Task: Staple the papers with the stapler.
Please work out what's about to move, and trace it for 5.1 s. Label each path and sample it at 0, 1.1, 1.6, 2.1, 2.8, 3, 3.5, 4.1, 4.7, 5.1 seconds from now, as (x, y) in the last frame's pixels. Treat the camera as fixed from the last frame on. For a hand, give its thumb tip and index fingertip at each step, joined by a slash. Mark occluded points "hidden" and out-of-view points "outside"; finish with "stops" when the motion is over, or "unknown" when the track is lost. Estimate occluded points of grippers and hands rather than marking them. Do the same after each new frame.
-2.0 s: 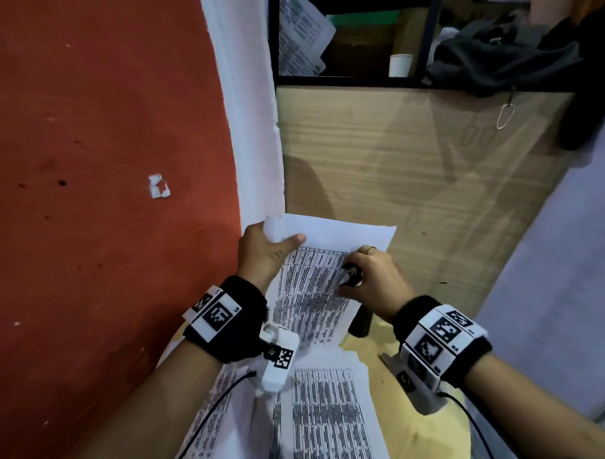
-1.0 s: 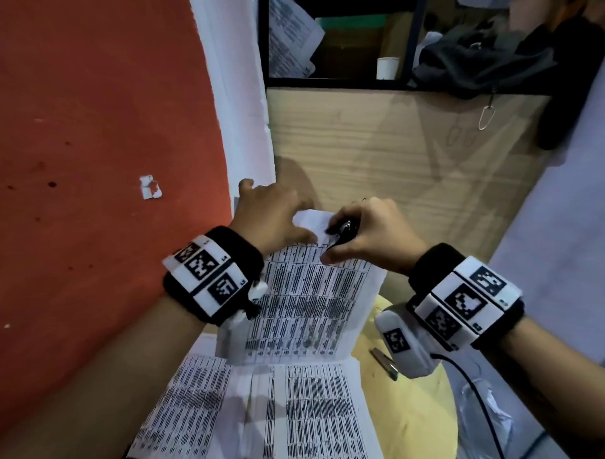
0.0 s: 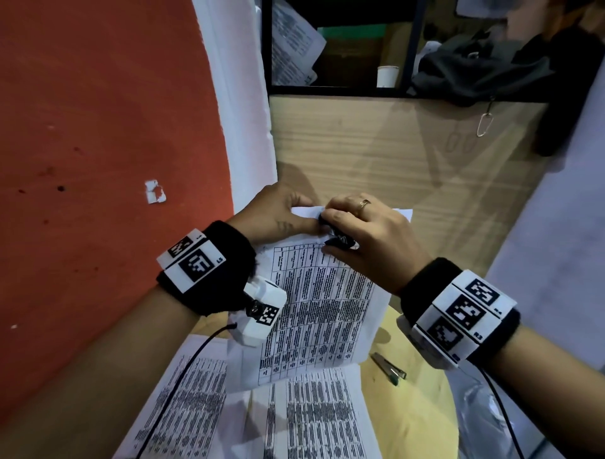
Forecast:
black staple remover: (338, 235) (348, 223) (345, 229) (349, 271) (350, 258) (332, 269) (339, 385) (341, 435) stops
set of printed sheets: (310, 301) (317, 293) (311, 280) (290, 294) (298, 281) (282, 295) (202, 373) (208, 399) (193, 406) (193, 406)
left hand: (339, 228)/(325, 229) (326, 223)/(322, 220) (327, 217)/(317, 221) (303, 229)/(294, 226) (225, 265)/(230, 251) (248, 302)/(242, 277) (174, 359)/(167, 353) (220, 349)/(206, 342) (298, 381)/(283, 374) (294, 374)/(285, 371)
right hand: (326, 246)/(327, 221) (322, 235)/(334, 215) (324, 233)/(337, 223) (322, 280)/(337, 271) (363, 259)/(347, 248) (337, 268)/(328, 261) (333, 367)/(333, 377) (333, 417)/(343, 432) (327, 410)/(335, 436) (329, 415)/(336, 434)

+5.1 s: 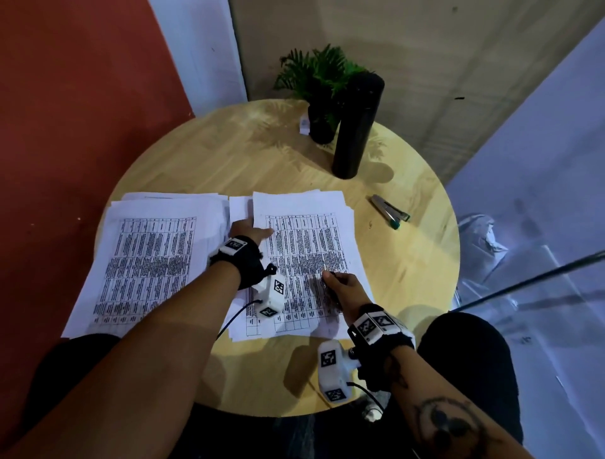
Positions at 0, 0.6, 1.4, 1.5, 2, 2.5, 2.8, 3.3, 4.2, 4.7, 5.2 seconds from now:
black staple remover: (331, 288) (341, 178) (412, 24) outside outside hidden hidden hidden hidden hidden hidden
set of printed sheets: (301, 262) (307, 222) (297, 193) hidden hidden hidden hidden hidden hidden hidden hidden
left hand: (273, 229)/(263, 226) (272, 194)/(266, 173) outside outside unknown
right hand: (317, 270)/(325, 281) (324, 207)/(320, 161) (337, 125)/outside (338, 107)/outside unknown

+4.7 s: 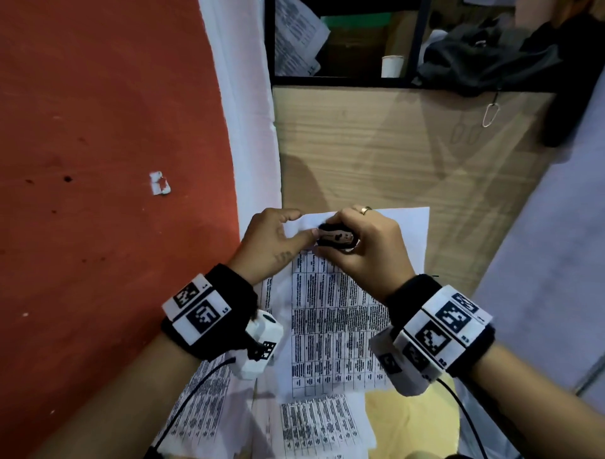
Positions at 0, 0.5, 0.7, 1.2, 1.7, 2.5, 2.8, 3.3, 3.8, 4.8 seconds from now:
black staple remover: (337, 237) (339, 229) (337, 229) (333, 295) (336, 257) (345, 236) (333, 236) (327, 235) (326, 236) (335, 229)
set of printed sheets: (338, 305) (326, 290) (321, 292) (309, 296) (303, 286) (315, 299) (323, 303) (321, 307) (318, 307) (315, 298)
left hand: (328, 226)/(317, 220) (322, 230)/(315, 233) (318, 235)/(309, 233) (300, 229)/(287, 217) (300, 243)/(291, 243) (320, 231)/(314, 236) (324, 230)/(307, 235) (328, 227)/(311, 231) (319, 237)/(311, 234) (319, 223)/(314, 225)
right hand: (312, 244)/(327, 233) (309, 241)/(327, 230) (307, 238)/(327, 230) (320, 307)/(329, 289) (322, 284)/(318, 250) (321, 263)/(323, 225) (325, 250)/(318, 218) (317, 246)/(315, 222) (316, 243)/(321, 228) (310, 241)/(323, 223)

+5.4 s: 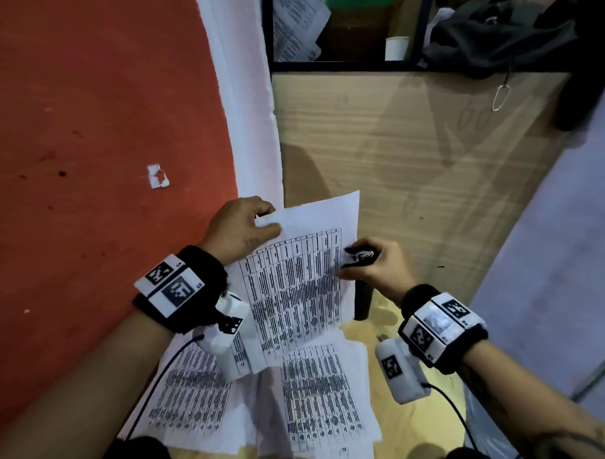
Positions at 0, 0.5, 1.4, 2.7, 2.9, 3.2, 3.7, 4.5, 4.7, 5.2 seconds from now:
black staple remover: (360, 256) (358, 261) (352, 334) (349, 400) (348, 399) (347, 400) (347, 401) (348, 402) (361, 374) (351, 300)
set of printed sheets: (293, 284) (307, 289) (248, 318) (216, 383) stops
set of printed sheets: (316, 390) (316, 390) (316, 390) (316, 390) (316, 390) (316, 390) (318, 385) (314, 378) (317, 363) (320, 333)
left hand: (283, 224)/(279, 226) (270, 239)/(259, 239) (209, 309)/(204, 296) (264, 384)/(251, 360) (277, 367)/(258, 354) (303, 374)/(277, 356) (307, 380)/(280, 343) (298, 369)/(272, 363) (298, 361)/(290, 358) (298, 337)/(294, 331)
right hand: (331, 274)/(343, 255) (352, 287)/(344, 257) (344, 325)/(346, 322) (341, 394)/(348, 406) (338, 392)/(344, 403) (340, 393)/(350, 405) (338, 393)/(346, 404) (337, 394)/(345, 408) (343, 376)/(352, 374) (339, 318)/(340, 294)

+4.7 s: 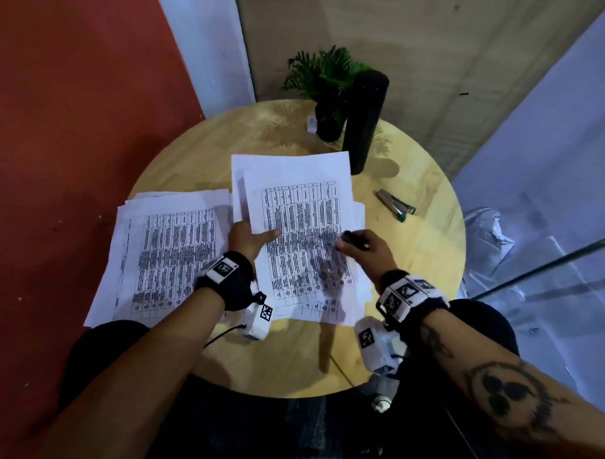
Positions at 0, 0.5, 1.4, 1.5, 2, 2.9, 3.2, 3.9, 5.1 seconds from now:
black staple remover: (354, 240) (347, 152) (429, 10) outside outside outside outside outside outside
set of printed sheets: (301, 235) (297, 212) (314, 207) hidden hidden hidden hidden hidden hidden
left hand: (278, 233)/(268, 230) (270, 211)/(265, 204) outside outside outside unknown
right hand: (333, 245)/(343, 240) (327, 184)/(328, 145) (363, 109)/(366, 3) (357, 71)/outside (288, 17)/outside (251, 9)/outside (249, 20)/outside outside outside

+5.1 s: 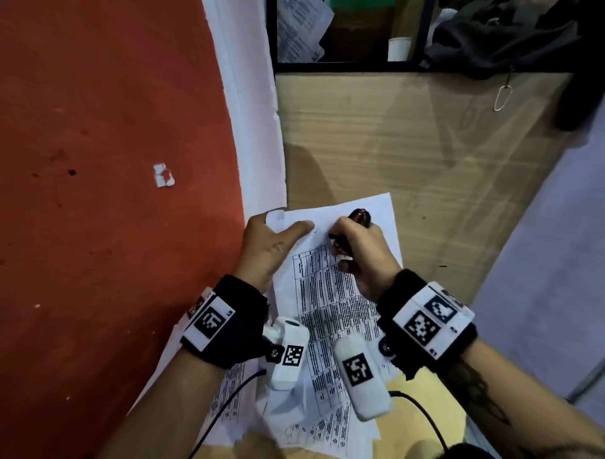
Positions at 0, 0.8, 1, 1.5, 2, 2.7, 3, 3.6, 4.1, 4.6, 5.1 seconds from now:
black staple remover: (352, 230) (344, 223) (339, 229) (333, 241) (342, 237) (343, 243) (342, 225) (342, 217) (369, 216) (344, 207) (342, 194)
set of printed sheets: (329, 308) (326, 298) (329, 301) (341, 299) (343, 302) (296, 282) (300, 290) (315, 310) (311, 309) (326, 295) (338, 291)
left hand: (316, 220)/(311, 218) (316, 227)/(308, 221) (317, 222)/(309, 223) (327, 216)/(305, 215) (318, 231)/(310, 225) (292, 229)/(277, 221) (293, 234)/(285, 224) (319, 238)/(299, 240) (309, 221)/(296, 225) (325, 201)/(318, 207) (329, 193)/(323, 198)
right hand: (332, 230)/(337, 231) (310, 224)/(317, 235) (316, 220)/(319, 231) (315, 229)/(317, 227) (319, 230)/(323, 229) (332, 243)/(329, 234) (332, 221)/(333, 219) (336, 222)/(334, 218) (338, 228)/(355, 205) (327, 227)/(325, 183) (323, 214)/(329, 176)

